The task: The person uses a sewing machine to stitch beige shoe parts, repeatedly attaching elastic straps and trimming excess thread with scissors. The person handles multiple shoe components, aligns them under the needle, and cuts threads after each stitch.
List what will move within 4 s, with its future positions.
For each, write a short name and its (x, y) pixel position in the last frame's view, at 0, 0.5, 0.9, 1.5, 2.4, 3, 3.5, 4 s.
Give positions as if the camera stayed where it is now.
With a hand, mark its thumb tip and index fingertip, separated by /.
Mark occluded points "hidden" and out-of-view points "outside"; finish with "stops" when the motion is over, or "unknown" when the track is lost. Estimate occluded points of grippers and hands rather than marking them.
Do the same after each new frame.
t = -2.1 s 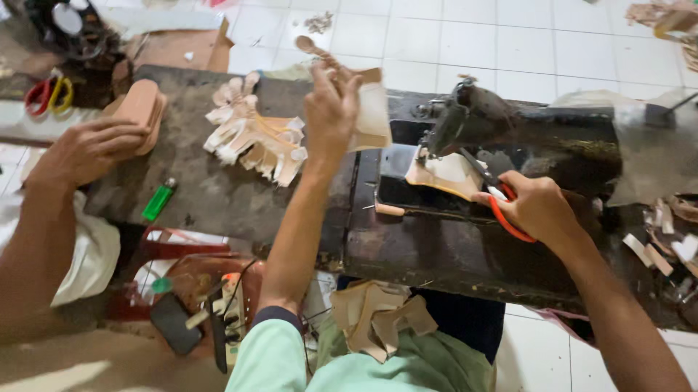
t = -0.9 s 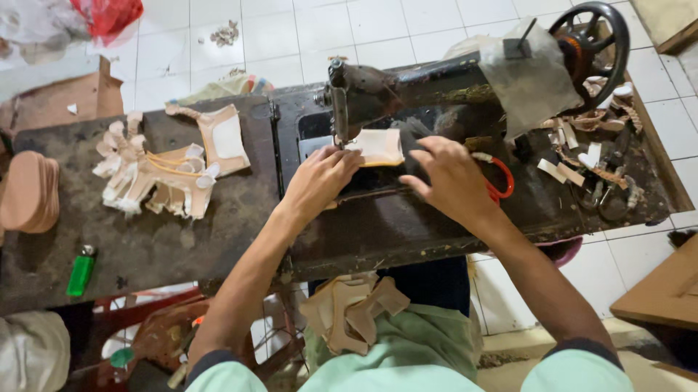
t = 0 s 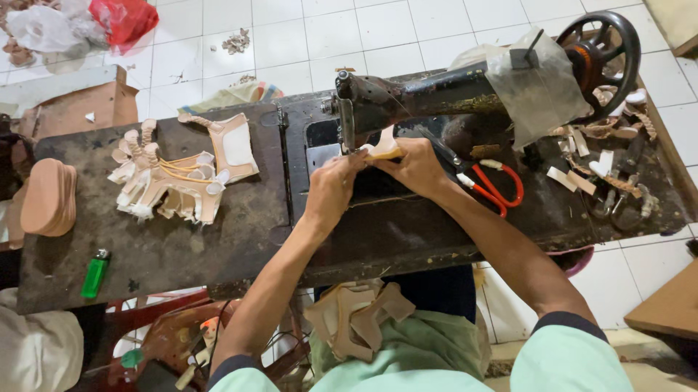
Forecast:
beige shoe upper with white lining: (381, 147) (384, 149) (377, 164) (377, 166) (372, 175) (366, 167) stops
left hand: (358, 168)/(367, 147) (373, 162)/(376, 153) (375, 191)/(378, 175) (379, 195)/(379, 176) (352, 200)/(357, 184) (344, 186)/(349, 171) (356, 206)/(359, 189) (350, 200)/(361, 181)
right hand: (374, 163)/(376, 150) (377, 165)/(384, 156) (397, 134)/(394, 130) (385, 133)/(384, 135) (379, 141)/(377, 136) (386, 195)/(377, 185) (388, 201)/(384, 191) (387, 198)/(380, 183)

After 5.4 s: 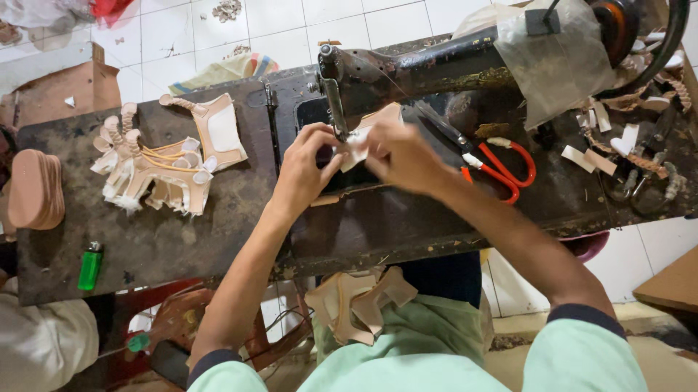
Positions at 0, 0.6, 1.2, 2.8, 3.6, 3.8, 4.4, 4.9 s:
beige shoe upper with white lining: (368, 134) (356, 137) (312, 148) (307, 107) (310, 153) stops
black sewing machine handwheel: (633, 33) (633, 33) (633, 33) (635, 17) (628, 24) stops
left hand: (342, 157)/(335, 143) (334, 148)/(332, 128) (345, 167)/(336, 163) (286, 108)/(276, 100) (297, 172)/(255, 140) (348, 173)/(346, 158) (375, 178)/(377, 169) (372, 182)/(375, 171)
right hand: (364, 156)/(359, 147) (365, 115)/(359, 115) (369, 107)/(358, 103) (655, 2)/outside (387, 64)/(369, 57) (402, 161)/(396, 150) (556, 72)/(598, 36) (592, 83)/(610, 74)

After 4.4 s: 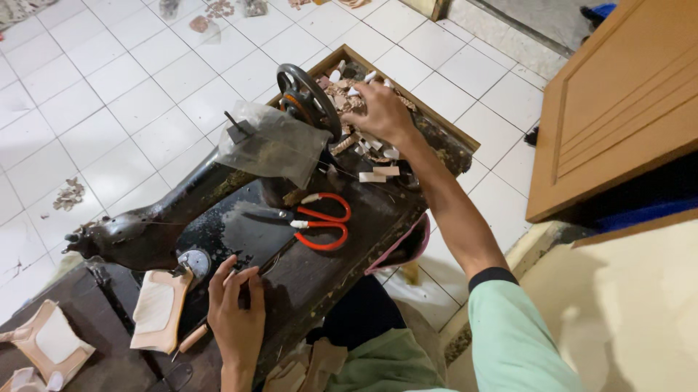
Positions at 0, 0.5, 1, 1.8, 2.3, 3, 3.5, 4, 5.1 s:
ruched beige elastic strap: hidden hidden hidden (338, 79) (380, 160) (249, 256) (253, 269) (257, 268) (240, 268)
left hand: (255, 278)/(251, 270) (254, 283)/(251, 272) (254, 282)/(250, 274) (274, 270)/(269, 261) (288, 250)/(283, 239) (267, 274)/(247, 254) (275, 289)/(244, 263) (278, 290)/(248, 265) (251, 280)/(243, 266)
right hand: (347, 118)/(355, 85) (374, 114)/(381, 102) (355, 100)/(360, 92) (330, 77)/(334, 63) (389, 123)/(383, 116) (264, 260)/(255, 252) (269, 268)/(262, 259) (272, 270)/(263, 261) (291, 255)/(285, 249)

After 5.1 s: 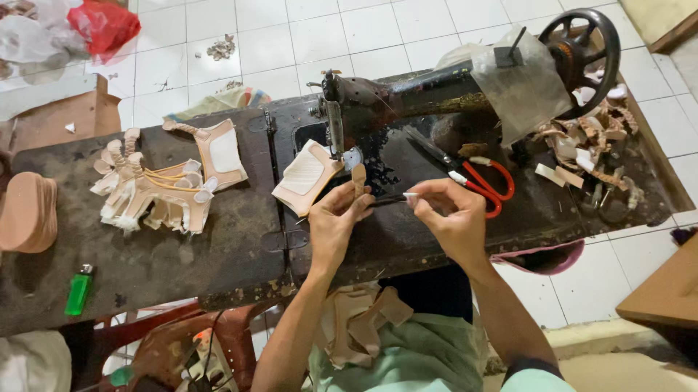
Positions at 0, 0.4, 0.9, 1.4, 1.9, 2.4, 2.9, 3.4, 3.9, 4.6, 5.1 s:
red-handled scissors: (466, 173) (466, 173) (466, 173) (449, 213) (419, 262) (421, 263) (451, 185) (466, 182) stops
ruched beige elastic strap: (359, 183) (339, 187) (334, 184) (339, 172) (348, 169) (349, 171) (396, 216) (367, 174) (357, 165) (360, 159) (361, 160)
small white tab: (410, 197) (429, 281) hidden hidden hidden hidden hidden hidden hidden hidden hidden
left hand: (364, 198)/(360, 183) (342, 192)/(341, 182) (343, 189)/(338, 187) (348, 175)/(342, 174) (357, 172)/(348, 172) (356, 173)/(349, 173) (391, 227)/(397, 212) (340, 186)/(336, 174) (342, 194)/(340, 179) (332, 192)/(339, 167) (333, 192)/(338, 168)
right hand: (418, 198)/(416, 189) (430, 249)/(436, 243) (454, 332)/(468, 293) (435, 232)/(444, 193) (402, 266)/(401, 248) (404, 264)/(415, 255) (432, 222)/(439, 182) (391, 177)/(385, 173) (368, 163)/(365, 160) (383, 167)/(381, 153) (607, 71)/(625, 58)

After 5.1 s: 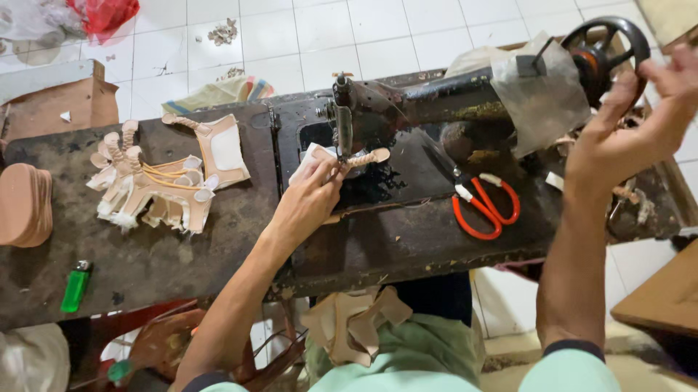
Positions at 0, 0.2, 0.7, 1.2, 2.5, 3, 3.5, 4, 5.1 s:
beige shoe upper with white lining: (312, 164) (310, 168) (308, 169) (308, 169) (347, 200) (368, 194) (372, 196) (372, 195) (354, 190)
ruched beige elastic strap: (365, 159) (365, 159) (366, 162) (361, 157) hidden (331, 141) (336, 143) (338, 146) hidden
black sewing machine handwheel: (605, 63) (603, 73) (603, 73) (603, 73) (603, 73) (599, 61) hidden hidden (604, 78)
left hand: (336, 191)/(342, 166) (334, 195)/(342, 163) (334, 207)/(339, 162) (330, 207)/(336, 161) (332, 175)/(317, 169) (340, 191)/(340, 170) (343, 184)/(337, 170) (349, 177)/(338, 172) (324, 175)/(320, 164)
right hand: (630, 81)/(650, 69) (397, 164)/(397, 158) (364, 143)/(361, 123) (370, 163)/(367, 154) (375, 66)/(347, 56) (639, 35)/(642, 17) (589, 90)/(586, 93) (393, 237)/(394, 229) (597, 168)/(599, 159)

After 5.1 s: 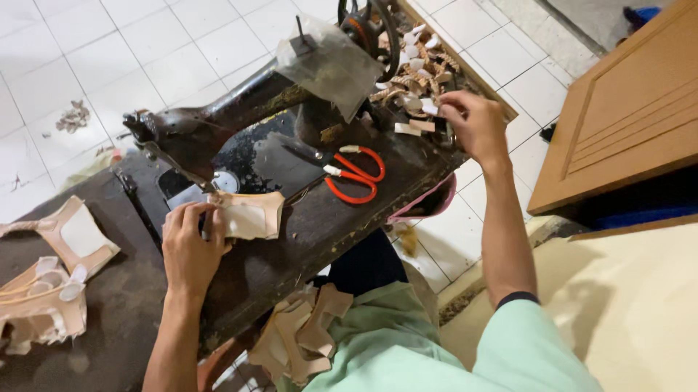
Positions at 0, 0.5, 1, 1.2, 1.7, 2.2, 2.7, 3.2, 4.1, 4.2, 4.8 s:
red-handled scissors: (338, 168) (338, 168) (338, 168) (338, 168) (338, 168) (334, 171) (366, 259) (361, 256) (366, 255) (367, 255) (386, 242)
flat beige strip: (422, 125) (408, 109) (465, 96) (463, 111) (378, 219) (299, 218) (291, 213) (304, 204) (310, 203) (309, 204) (302, 205)
left hand: (217, 214)/(208, 205) (215, 213)/(208, 206) (216, 215)/(207, 208) (286, 209)/(278, 204) (379, 214)/(382, 212) (315, 222)/(307, 206) (300, 214)/(292, 196) (301, 211)/(307, 208) (305, 209)/(312, 210) (305, 211)/(311, 209) (295, 209)/(302, 207)
right hand: (440, 105)/(439, 98) (401, 131)/(402, 124) (477, 84)/(474, 77) (480, 97)/(476, 91) (466, 114)/(450, 119) (364, 178)/(362, 151) (368, 266)/(368, 251) (353, 257)/(363, 253) (356, 256)/(369, 256) (357, 256)/(368, 256) (363, 237)/(374, 230)

